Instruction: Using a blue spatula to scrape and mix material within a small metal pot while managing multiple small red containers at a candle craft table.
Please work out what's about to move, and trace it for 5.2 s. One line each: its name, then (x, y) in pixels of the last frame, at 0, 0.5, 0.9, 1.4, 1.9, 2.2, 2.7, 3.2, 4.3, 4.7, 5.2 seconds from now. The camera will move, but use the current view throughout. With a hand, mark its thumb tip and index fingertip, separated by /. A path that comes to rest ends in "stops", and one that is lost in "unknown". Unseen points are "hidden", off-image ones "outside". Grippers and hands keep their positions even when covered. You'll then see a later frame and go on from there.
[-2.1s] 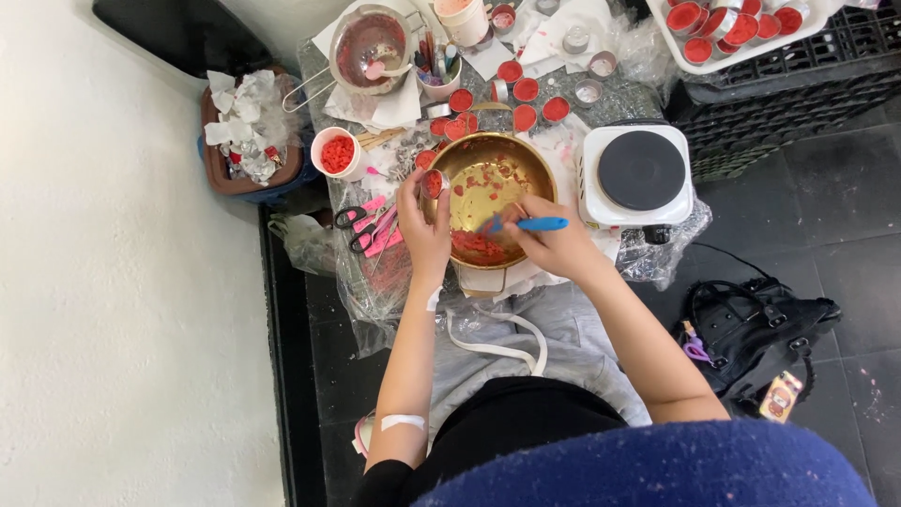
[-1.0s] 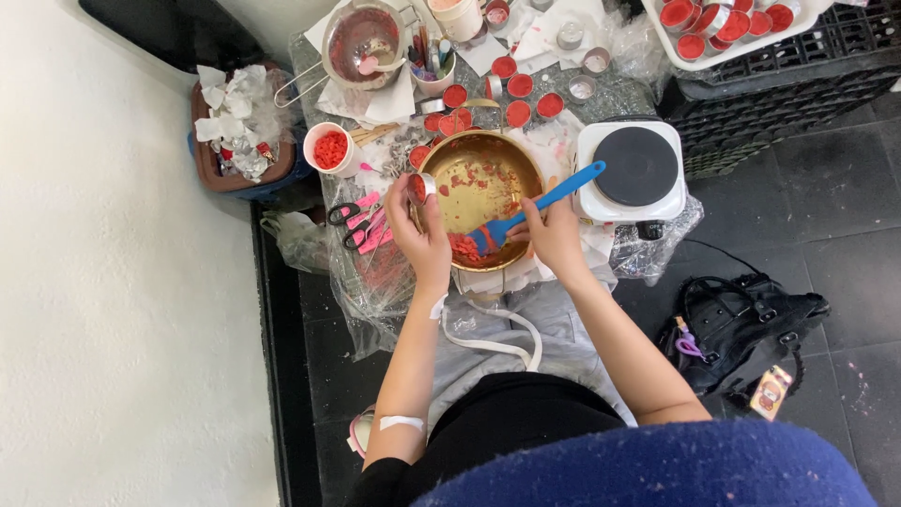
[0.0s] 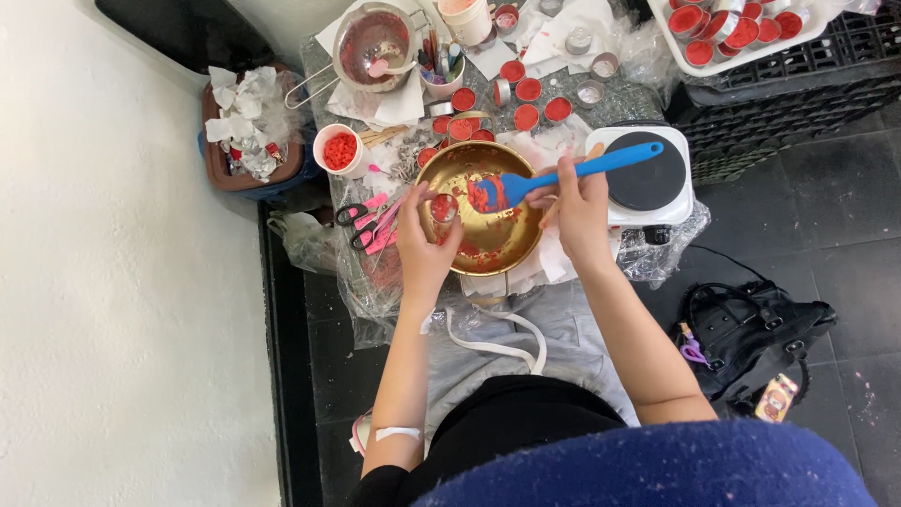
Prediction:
blue silicone spatula: (563, 175) (564, 175) (502, 227) (520, 230) (557, 210) (536, 224) (522, 219) (545, 194) (531, 226) (531, 217) (560, 215)
small tealight tin with red wax: (443, 207) (448, 209) (430, 192) (429, 190) (437, 189) (436, 188) (441, 193) (432, 206) (455, 200) (456, 199) (451, 194)
wooden craft stick: (566, 190) hidden hidden hidden hidden (537, 246) (520, 237) (543, 228) hidden hidden hidden
gold metal pot: (479, 207) (479, 207) (479, 207) (479, 207) (479, 207) (479, 207) (484, 210) (480, 209) (495, 210) stops
left hand: (455, 218)/(423, 184) (460, 218)/(422, 181) (440, 200)/(408, 175) (443, 198)/(412, 174) (450, 199)/(419, 175) (450, 198)/(418, 173) (453, 203)/(421, 178) (443, 214)/(409, 183) (470, 208)/(430, 178) stops
right hand: (568, 158)/(558, 167) (549, 167)/(555, 167) (485, 231)/(487, 229) (508, 232)/(507, 227) (552, 202)/(552, 203) (538, 212)/(531, 218) (516, 210)/(508, 216) (558, 180)/(539, 188) (521, 225)/(526, 220) (514, 216)/(515, 212) (551, 210)/(549, 211)

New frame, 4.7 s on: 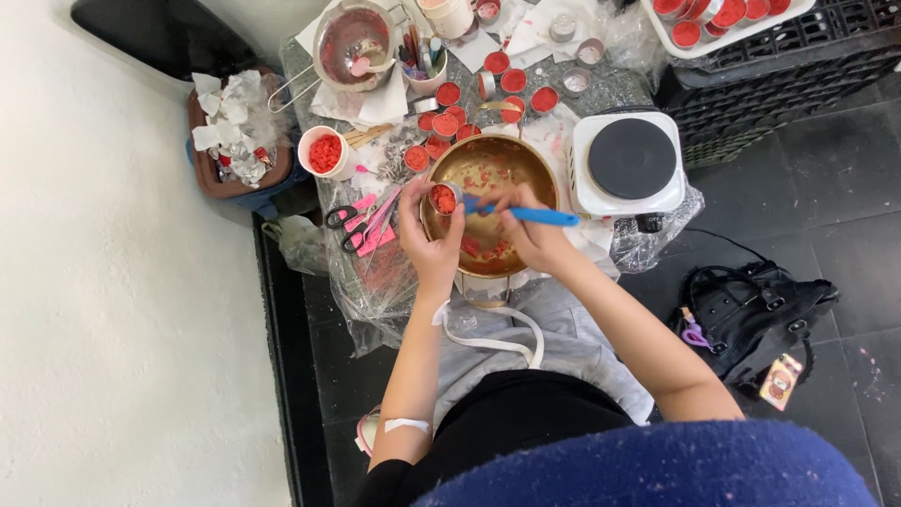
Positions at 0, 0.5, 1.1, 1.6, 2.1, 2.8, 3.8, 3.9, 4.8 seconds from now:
blue silicone spatula: (520, 213) (550, 209) (554, 214) (568, 191) (536, 209) (499, 213) (492, 209) (494, 206) (548, 173)
small tealight tin with red wax: (443, 199) (438, 194) (438, 193) (435, 193) (420, 192) (421, 193) (412, 198) (409, 200) (469, 222)
gold metal pot: (491, 206) (490, 205) (490, 205) (490, 205) (485, 215) (487, 218) (488, 221) (487, 223) (474, 227)
left hand: (459, 207)/(418, 179) (453, 203)/(409, 178) (453, 202)/(413, 177) (450, 201)/(412, 178) (436, 201)/(395, 181) (437, 202)/(400, 179) (422, 210)/(388, 187) (417, 212)/(386, 191) (484, 232)/(454, 192)
right hand: (503, 213)/(503, 209) (540, 205)/(538, 206) (545, 213)/(542, 210) (561, 180)/(562, 185) (526, 200)/(537, 197) (494, 200)/(493, 205) (499, 189)/(490, 206) (501, 185)/(494, 197) (524, 171)/(532, 174)

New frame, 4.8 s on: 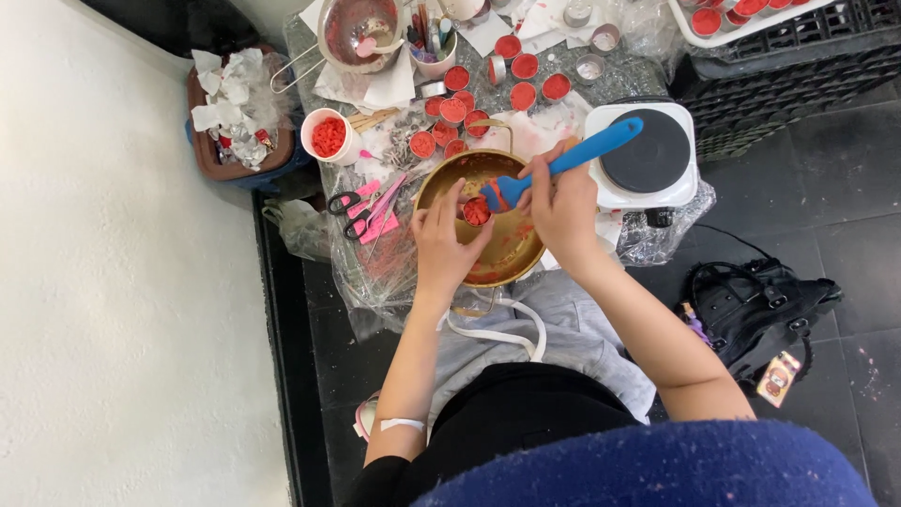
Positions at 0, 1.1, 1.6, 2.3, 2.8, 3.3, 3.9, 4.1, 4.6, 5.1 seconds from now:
blue silicone spatula: (560, 163) (533, 179) (502, 167) stops
small tealight tin with red wax: (476, 211) (441, 213) (456, 214) (461, 216) (447, 216) (447, 215) (447, 215) (448, 217) (476, 227) (481, 225)
wooden craft stick: hidden (555, 171) (509, 218) (511, 192) (493, 218) (492, 228) (499, 227) (500, 225) (501, 216) hidden
left hand: (490, 222)/(462, 180) (454, 223)/(431, 193) (469, 227)/(449, 197) (474, 232)/(454, 202) (463, 229)/(438, 200) unknown
right hand: (535, 161)/(544, 164) (539, 175)/(554, 161) (524, 226)/(529, 223) (493, 222)/(498, 214) (486, 233)/(485, 216) (493, 228)/(493, 220) (503, 234)/(495, 226) (504, 235)/(506, 225) (493, 222)/(498, 211) (496, 227)/(489, 209)

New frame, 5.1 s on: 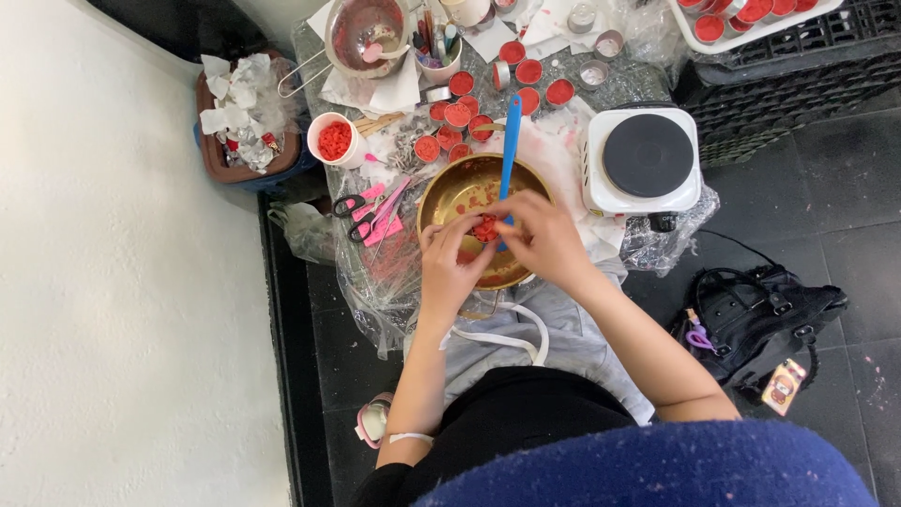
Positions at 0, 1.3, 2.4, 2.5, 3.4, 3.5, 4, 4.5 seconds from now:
blue silicone spatula: (507, 170) (507, 170) (530, 170) (530, 170) (508, 167) stops
small tealight tin with red wax: (484, 227) (486, 237) hidden hidden hidden (459, 224) hidden hidden
wooden craft stick: hidden (510, 217) (541, 175) (539, 175) (514, 178) stops
left hand: (493, 246)/(478, 218) (498, 253)/(475, 219) (500, 244)/(483, 211) (497, 238)/(482, 209) (454, 229)/(450, 215) (463, 230)/(452, 209) (460, 226)/(457, 217) (455, 228)/(450, 226)
right hand: (499, 229)/(492, 211) (493, 233)/(487, 219) (525, 170)/(526, 170) (523, 169)/(524, 167) (502, 167)/(508, 155) (500, 169)/(508, 159) (497, 172)/(503, 168) (500, 173)/(506, 166)

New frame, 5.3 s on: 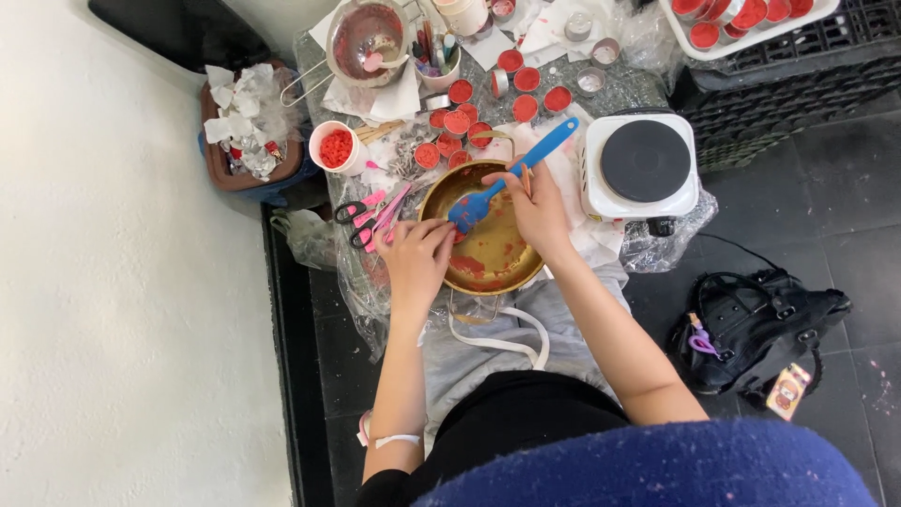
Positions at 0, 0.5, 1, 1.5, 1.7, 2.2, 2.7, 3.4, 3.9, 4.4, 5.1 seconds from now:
blue silicone spatula: (512, 175) (522, 173) (523, 174) (532, 161) (525, 172) (518, 185) stops
small tealight tin with red wax: (456, 232) (456, 232) (450, 224) (456, 228) (449, 231) (450, 231) (450, 230) (448, 226) (463, 225) (472, 234) (481, 227)
wooden craft stick: (525, 180) (534, 180) (531, 187) (530, 180) (529, 178) (489, 181) (453, 183) (477, 178) (482, 204) (487, 211) (496, 208)
left hand: (452, 234)/(449, 228) (452, 229)/(446, 228) (474, 215)/(467, 207) (451, 222)/(448, 215) (443, 233)/(439, 226) (457, 245)/(439, 218) (459, 243)/(438, 215) (458, 240)/(437, 216) (471, 243)/(454, 213) (476, 249)/(467, 216) (468, 240)/(458, 224)
right hand: (510, 175)/(508, 166) (519, 173)/(518, 166) (514, 182)/(510, 176) (523, 168)/(526, 159) (514, 175)/(535, 177) (497, 181)/(516, 179) (469, 171)/(466, 165) (466, 183)/(468, 168) (462, 226)/(465, 197) (469, 231)/(463, 229) (480, 222)/(468, 226)

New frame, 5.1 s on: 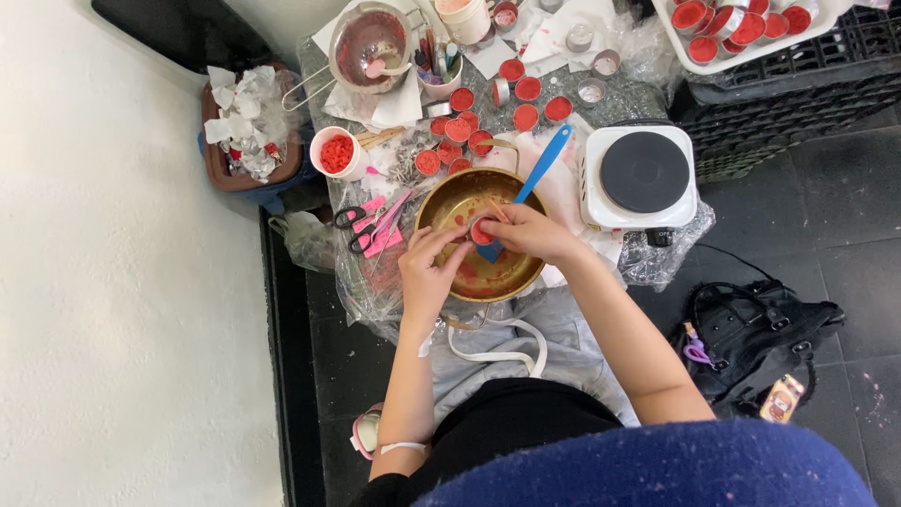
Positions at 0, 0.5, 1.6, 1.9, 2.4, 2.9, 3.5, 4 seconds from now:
small tealight tin with red wax: (483, 231) (483, 232) (481, 229) (448, 217) (440, 218) (475, 231) (479, 247) (474, 245)
wooden craft stick: (498, 213) (503, 214) (500, 213) (489, 230) (472, 258) (485, 243) (503, 223) (498, 226)
left hand: (470, 244)/(461, 227) (467, 242)/(461, 231) (484, 248)/(471, 215) (459, 236)/(439, 209) (450, 234)/(425, 211) (476, 252)/(463, 219) (485, 257)/(470, 232) (482, 255)/(463, 232)
right hand: (482, 226)/(469, 230) (484, 229)/(477, 237) (483, 222)/(473, 221) (480, 236)/(478, 225) (477, 262)/(481, 252) (490, 228)/(477, 213) (480, 239)/(471, 235) (476, 233)/(467, 242)

